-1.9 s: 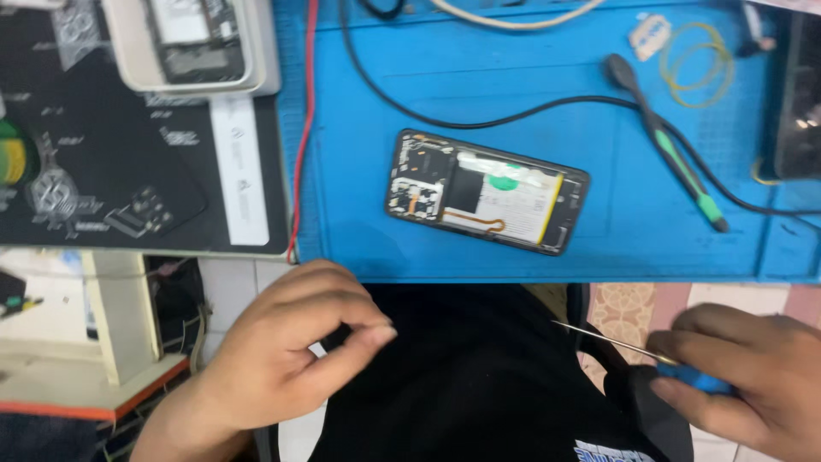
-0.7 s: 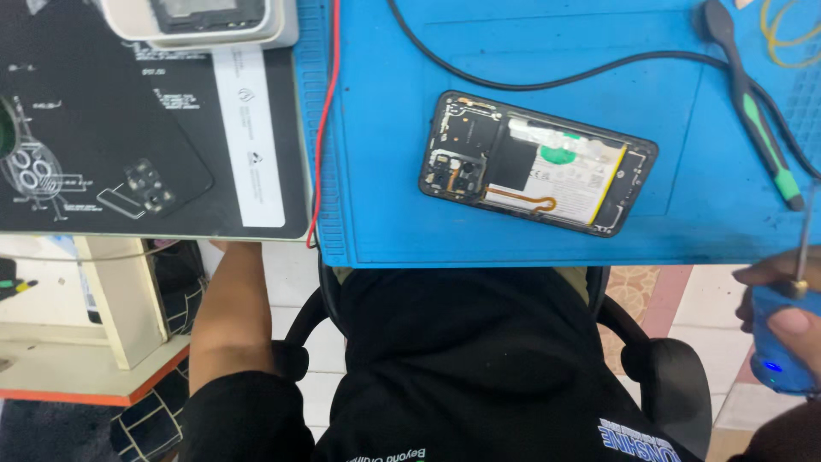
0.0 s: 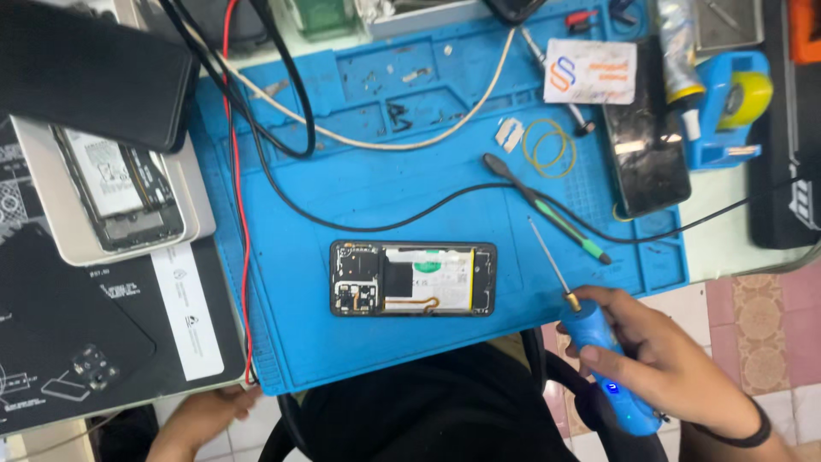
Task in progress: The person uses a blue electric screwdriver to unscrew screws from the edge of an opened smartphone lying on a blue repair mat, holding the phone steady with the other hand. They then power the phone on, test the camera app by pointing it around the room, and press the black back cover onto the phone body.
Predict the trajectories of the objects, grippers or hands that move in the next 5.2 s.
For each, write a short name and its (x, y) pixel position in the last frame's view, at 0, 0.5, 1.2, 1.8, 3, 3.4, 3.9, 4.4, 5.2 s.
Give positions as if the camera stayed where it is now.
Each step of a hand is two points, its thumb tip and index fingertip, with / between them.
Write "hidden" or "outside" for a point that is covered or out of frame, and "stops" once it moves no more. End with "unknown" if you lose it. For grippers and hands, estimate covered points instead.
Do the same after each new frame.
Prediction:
blue electric screwdriver: (584, 325) (569, 327) (579, 336) (542, 360) (526, 349) (528, 349) (528, 342) (530, 338) (527, 332)
left hand: (267, 388)/(260, 385) (415, 419)/(433, 411) (457, 319)/(457, 266) (485, 364)/(490, 288) (485, 388)/(500, 288) (486, 389)/(497, 289) (488, 386)/(498, 283) (492, 386)/(496, 279) (494, 389)/(489, 276)
right hand: (587, 357)/(571, 302) (574, 350)/(557, 304) (581, 361)/(561, 319) (539, 383)/(538, 339) (519, 375)/(531, 330) (527, 388)/(536, 339) (523, 378)/(545, 327) (525, 374)/(549, 326) (526, 366)/(543, 317)

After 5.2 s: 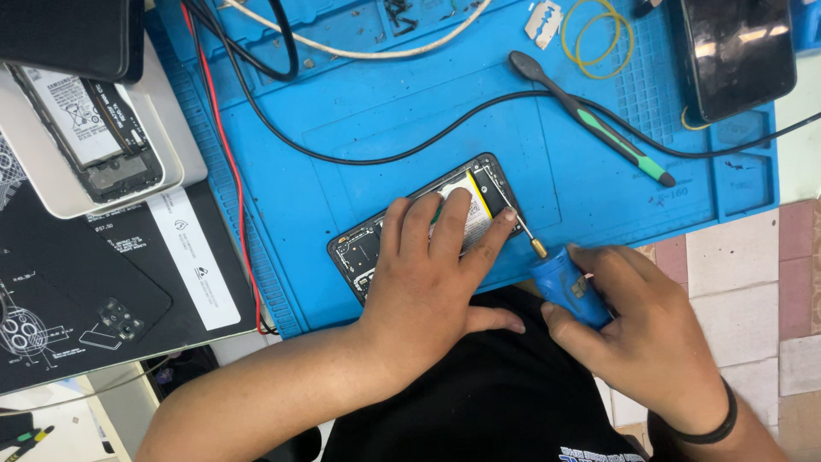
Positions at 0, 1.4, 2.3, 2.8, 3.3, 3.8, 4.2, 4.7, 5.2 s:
blue electric screwdriver: (557, 273) (608, 201) (610, 200) (613, 216) (605, 215) (633, 271) (564, 324) stops
left hand: (520, 335)/(513, 214) (563, 300)/(518, 179) (575, 295)/(519, 178) (575, 291)/(518, 177) (572, 293)/(517, 184) (538, 329)/(520, 220) (510, 358)/(529, 248) (512, 353)/(528, 242) (516, 345)/(528, 232)
right hand: (556, 310)/(576, 256) (619, 236)/(616, 175) (620, 234)/(618, 176) (618, 253)/(627, 194) (611, 254)/(614, 191) (633, 316)/(659, 257) (570, 362)/(585, 315) (566, 363)/(586, 316) (563, 356)/(589, 311)

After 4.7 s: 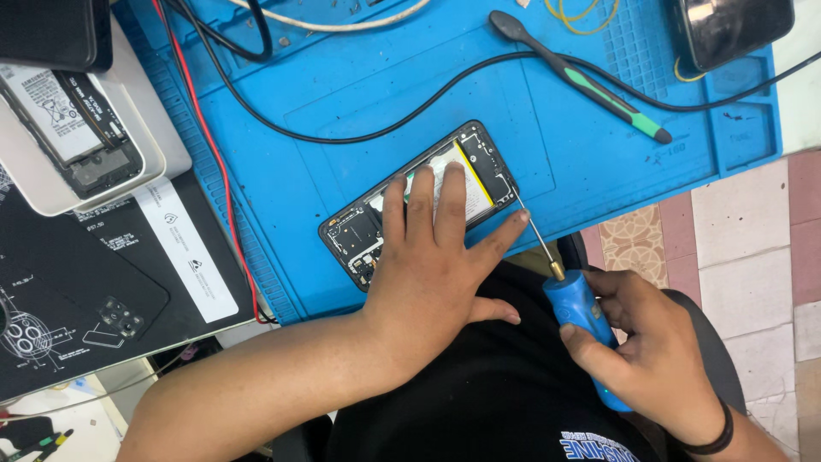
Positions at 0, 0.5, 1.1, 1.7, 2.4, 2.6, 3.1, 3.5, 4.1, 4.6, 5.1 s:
blue electric screwdriver: (568, 294) (566, 289) (566, 274) (578, 225) (583, 203) (582, 205) (604, 240) (587, 331) (635, 290) (694, 191) (700, 171)
left hand: (515, 325)/(523, 210) (518, 317)/(523, 199) (520, 316)/(522, 197) (535, 303)/(505, 178) (544, 285)/(495, 164) (547, 284)/(498, 161) (468, 264)/(450, 215) (464, 360)/(457, 336) (298, 377)/(298, 391) (229, 334)/(221, 345) (208, 281)/(194, 287)
right hand: (571, 333)/(589, 285) (567, 325)/(592, 279) (567, 312)/(589, 262) (585, 268)/(594, 200) (590, 248)/(594, 178) (587, 246)/(596, 179) (630, 283)/(608, 210) (607, 363)/(576, 316) (651, 323)/(627, 266) (675, 220)/(669, 176) (659, 197)/(669, 161)

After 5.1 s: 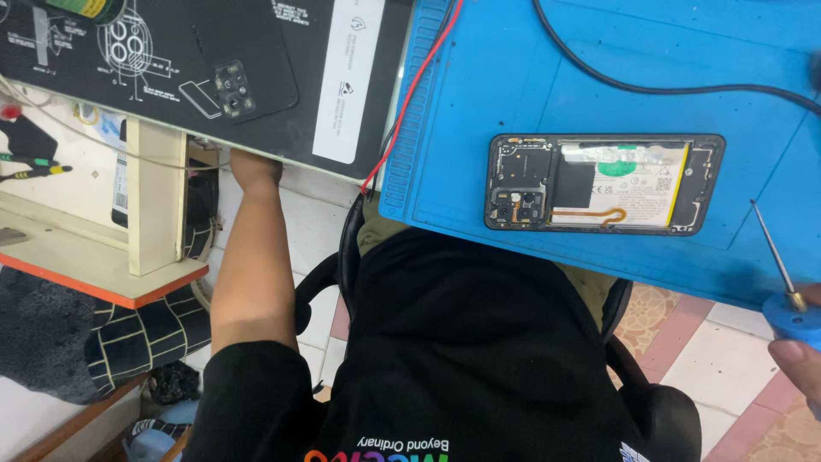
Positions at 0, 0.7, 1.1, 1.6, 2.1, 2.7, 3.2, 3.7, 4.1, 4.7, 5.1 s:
blue electric screwdriver: (798, 318) (777, 319) (742, 282) (751, 273) (751, 276) (717, 274) (719, 263) (720, 262) (721, 265) (706, 264) (699, 267)
left hand: (280, 118)/(263, 114) (307, 136)/(297, 133) (440, 331)/(439, 280) (520, 228)/(502, 116) (516, 228)/(513, 142) (526, 229)/(517, 136) (533, 231)/(518, 137) (538, 229)/(522, 135) (537, 229)/(522, 135) (527, 228)/(521, 132) (510, 227)/(512, 116)
right hand: (741, 315)/(771, 291) (744, 353)/(787, 278) (742, 317)/(755, 253) (754, 299)/(764, 241) (756, 296)/(770, 245) (725, 305)/(732, 250) (729, 290)/(737, 237) (732, 288)/(733, 233) (728, 290)/(734, 235) (711, 291)/(722, 236) (706, 290)/(717, 238)

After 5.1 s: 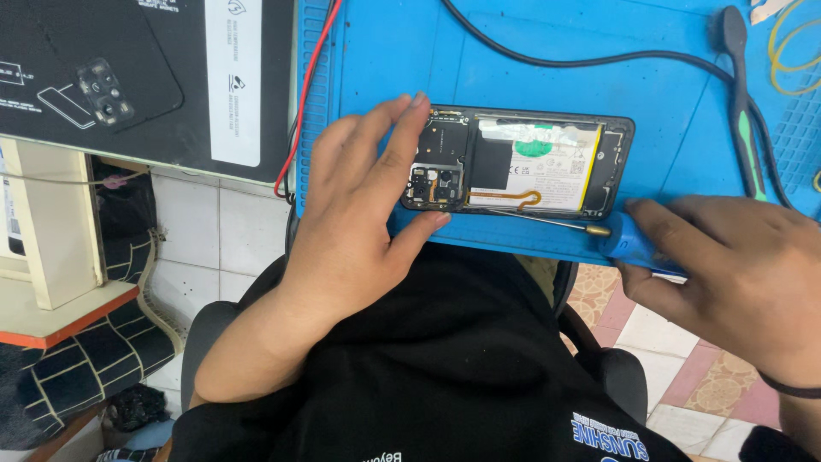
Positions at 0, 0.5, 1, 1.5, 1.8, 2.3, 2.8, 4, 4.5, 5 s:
blue electric screwdriver: (623, 239) (614, 248) (606, 250) (597, 253) (589, 256) (577, 256) (563, 255) (580, 319) (583, 314) (644, 303)
left hand: (439, 218)/(420, 105) (443, 217)/(420, 105) (444, 217)/(420, 109) (425, 220)/(422, 114) (425, 220)/(419, 111) (426, 219)/(418, 111) (428, 219)/(416, 109) (439, 323)/(446, 295) (437, 323)/(433, 301) (260, 255)/(257, 263)
right hand: (632, 259)/(637, 209) (616, 273)/(628, 222) (604, 278)/(620, 226) (592, 283)/(614, 232) (585, 288)/(606, 235) (575, 283)/(596, 234) (565, 282)/(579, 232) (571, 355)/(563, 283) (583, 352)/(568, 290) (631, 334)/(628, 269)

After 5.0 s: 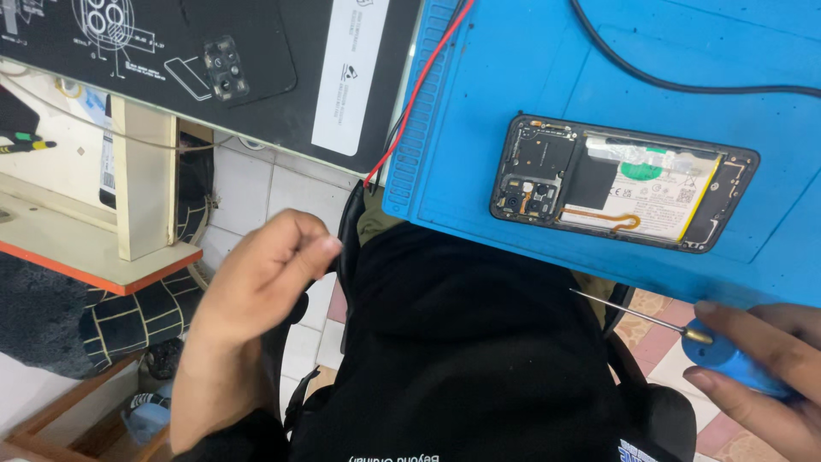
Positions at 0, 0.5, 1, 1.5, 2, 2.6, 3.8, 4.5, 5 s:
blue electric screwdriver: (718, 349) (723, 363) (714, 325) (694, 300) (689, 300) (684, 301) (654, 288) (654, 333) (617, 356)
left hand: (332, 241)/(326, 248) (276, 85)/(268, 76) (294, 63)/(272, 38) (308, 162)/(305, 163) (482, 284)/(476, 192) (510, 229)/(497, 106) (514, 232)/(506, 118) (504, 301)/(511, 276) (458, 346)/(461, 316)
right hand: (697, 378)/(704, 310) (702, 395)/(720, 323) (690, 362)/(721, 282) (687, 333)/(708, 263) (684, 328)/(706, 263) (680, 333)/(702, 267) (647, 323)/(664, 250) (653, 369)/(665, 295) (636, 398)/(616, 318)

